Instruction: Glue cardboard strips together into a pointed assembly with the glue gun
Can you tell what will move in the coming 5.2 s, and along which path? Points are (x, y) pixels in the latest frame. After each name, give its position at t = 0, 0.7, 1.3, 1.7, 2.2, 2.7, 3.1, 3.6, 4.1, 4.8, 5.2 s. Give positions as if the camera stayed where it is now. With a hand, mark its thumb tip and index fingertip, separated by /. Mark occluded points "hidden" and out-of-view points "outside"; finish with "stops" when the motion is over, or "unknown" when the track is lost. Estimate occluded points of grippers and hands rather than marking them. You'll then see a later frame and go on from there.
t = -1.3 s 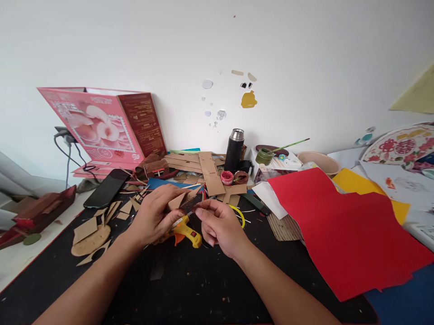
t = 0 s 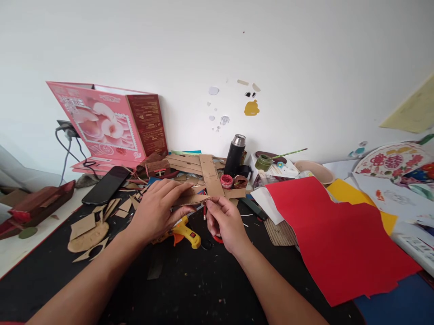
pointed cardboard strip assembly: (188, 200) (190, 201) (195, 203) (197, 205) (197, 203) (196, 204) (196, 204) (192, 199) stops
left hand: (193, 206)/(192, 185) (191, 205)/(192, 188) (197, 212)/(197, 192) (198, 214)/(200, 194) (196, 212)/(197, 193) (197, 212)/(198, 194) (198, 212)/(198, 194) (194, 205)/(193, 192) (196, 207)/(196, 193) stops
right hand: (206, 199)/(205, 205) (206, 199)/(213, 217) (217, 191)/(213, 200) (215, 192)/(215, 199) (219, 189)/(217, 198) (217, 190)/(212, 200) (218, 189)/(213, 200) (215, 190)/(212, 201) (214, 191)/(213, 200) (211, 194)/(211, 200) (215, 192)/(213, 199)

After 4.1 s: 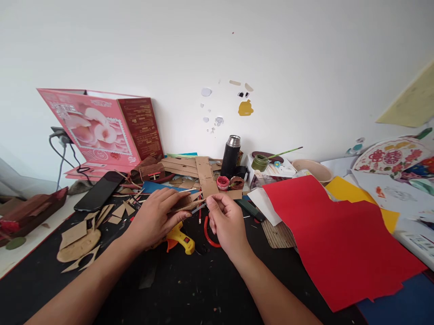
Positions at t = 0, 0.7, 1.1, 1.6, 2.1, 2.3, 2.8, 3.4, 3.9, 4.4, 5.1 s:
pointed cardboard strip assembly: (186, 204) (186, 204) (186, 204) (186, 203) (187, 205) (188, 215) (193, 214) (188, 207) (187, 208) (186, 212) (191, 212)
left hand: (189, 210)/(190, 196) (189, 212)/(191, 197) (189, 211)/(190, 197) (190, 211)/(188, 194) (192, 214)/(190, 194) (188, 210)/(189, 194) (194, 226)/(198, 214) (194, 207)/(197, 192) (194, 208)/(197, 195) (194, 217)/(200, 204) (189, 204)/(198, 200)
right hand: (207, 194)/(207, 203) (203, 197)/(205, 203) (208, 194)/(207, 202) (192, 205)/(194, 203) (197, 200)/(200, 213) (202, 196)/(203, 214) (212, 191)/(215, 211) (198, 201)/(195, 204) (193, 205)/(193, 211) (193, 206)/(193, 212) (198, 201)/(199, 210)

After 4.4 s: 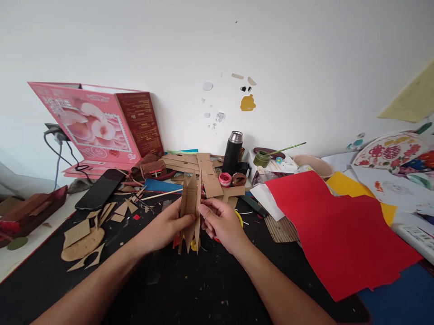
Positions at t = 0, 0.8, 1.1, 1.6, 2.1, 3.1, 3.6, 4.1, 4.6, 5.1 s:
pointed cardboard strip assembly: (191, 209) (196, 209) (197, 210) (198, 208) (199, 203) (197, 198) (198, 192) (193, 192) stops
left hand: (199, 214)/(204, 201) (194, 201)/(202, 196) (200, 204)/(209, 204) (201, 204)/(207, 201) (201, 203)/(208, 200) (200, 207)/(208, 199) (203, 208)/(204, 205) (202, 210)/(199, 198) (205, 213)/(203, 206) (206, 214)/(203, 206)
right hand: (198, 203)/(197, 209) (204, 198)/(203, 207) (202, 199)/(204, 206) (204, 198)/(205, 206) (199, 205)/(201, 207) (200, 201)/(197, 207) (203, 203)/(207, 219) (200, 201)/(199, 213) (198, 205)/(199, 210) (198, 205)/(202, 210)

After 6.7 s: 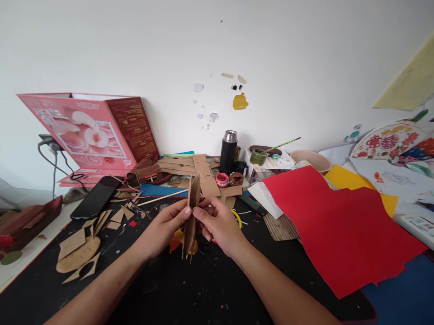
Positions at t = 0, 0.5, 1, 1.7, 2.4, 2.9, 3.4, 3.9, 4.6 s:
pointed cardboard strip assembly: (192, 215) (188, 218) (191, 218) (192, 219) (189, 217) (191, 217) (190, 216) (194, 210) (183, 214)
left hand: (194, 206)/(205, 200) (193, 203)/(204, 206) (193, 205)/(207, 208) (193, 203)/(207, 210) (187, 198)/(199, 211) (194, 206)/(204, 212) (191, 200)/(201, 205) (197, 202)/(199, 195) (187, 198)/(185, 189)
right hand: (192, 206)/(199, 211) (194, 203)/(199, 210) (193, 204)/(201, 211) (194, 203)/(194, 212) (196, 202)/(196, 211) (193, 205)/(193, 212) (196, 201)/(198, 215) (196, 201)/(200, 216) (189, 213)/(187, 218)

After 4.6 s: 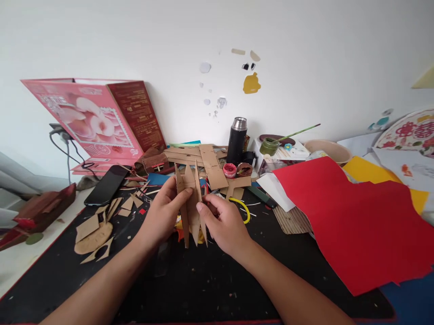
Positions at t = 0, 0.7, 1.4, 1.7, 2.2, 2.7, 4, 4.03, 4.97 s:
pointed cardboard strip assembly: (191, 204) (188, 212) (186, 224) (188, 227) (187, 230) (188, 229) (190, 226) (191, 226) (163, 197)
left hand: (194, 187)/(193, 179) (191, 188)/(188, 183) (198, 191)/(197, 193) (200, 196)/(198, 194) (197, 198)/(197, 199) (196, 198)/(197, 202) (195, 200)/(199, 200) (195, 200)/(199, 200) (162, 170)/(162, 166)
right hand: (197, 203)/(195, 207) (192, 209)/(196, 220) (206, 189)/(207, 197) (203, 193)/(204, 199) (202, 195)/(204, 201) (201, 197)/(206, 203) (201, 198)/(203, 203) (201, 198)/(203, 203) (187, 218)/(193, 212)

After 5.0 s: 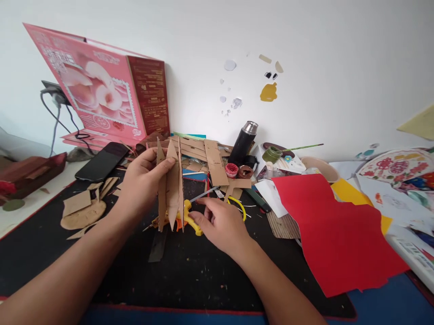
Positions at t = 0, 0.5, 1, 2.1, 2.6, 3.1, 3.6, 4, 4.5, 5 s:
pointed cardboard strip assembly: (172, 185) (170, 189) (226, 287) (206, 222) (209, 225) (182, 206) (179, 204) (181, 211) (185, 208) (188, 214)
yellow hot glue gun: (185, 213) (188, 213) (188, 193) (214, 176) (225, 173) (244, 173) (241, 176) (235, 179) (235, 179) (230, 190)
left hand: (176, 157)/(175, 153) (179, 160)/(177, 156) (220, 287)/(220, 282) (219, 203)/(216, 203) (219, 208)/(214, 216) (197, 173)/(195, 172) (196, 176)/(191, 170) (199, 172)/(196, 176) (198, 181)/(198, 177) (205, 181)/(198, 190)
right hand: (190, 210)/(194, 204) (186, 221)/(191, 217) (195, 202)/(198, 201) (221, 185)/(213, 188) (221, 190)/(215, 189) (233, 182)/(228, 194) (230, 189)/(222, 195) (223, 191)/(216, 198) (239, 184)/(215, 196) (230, 195)/(221, 230)

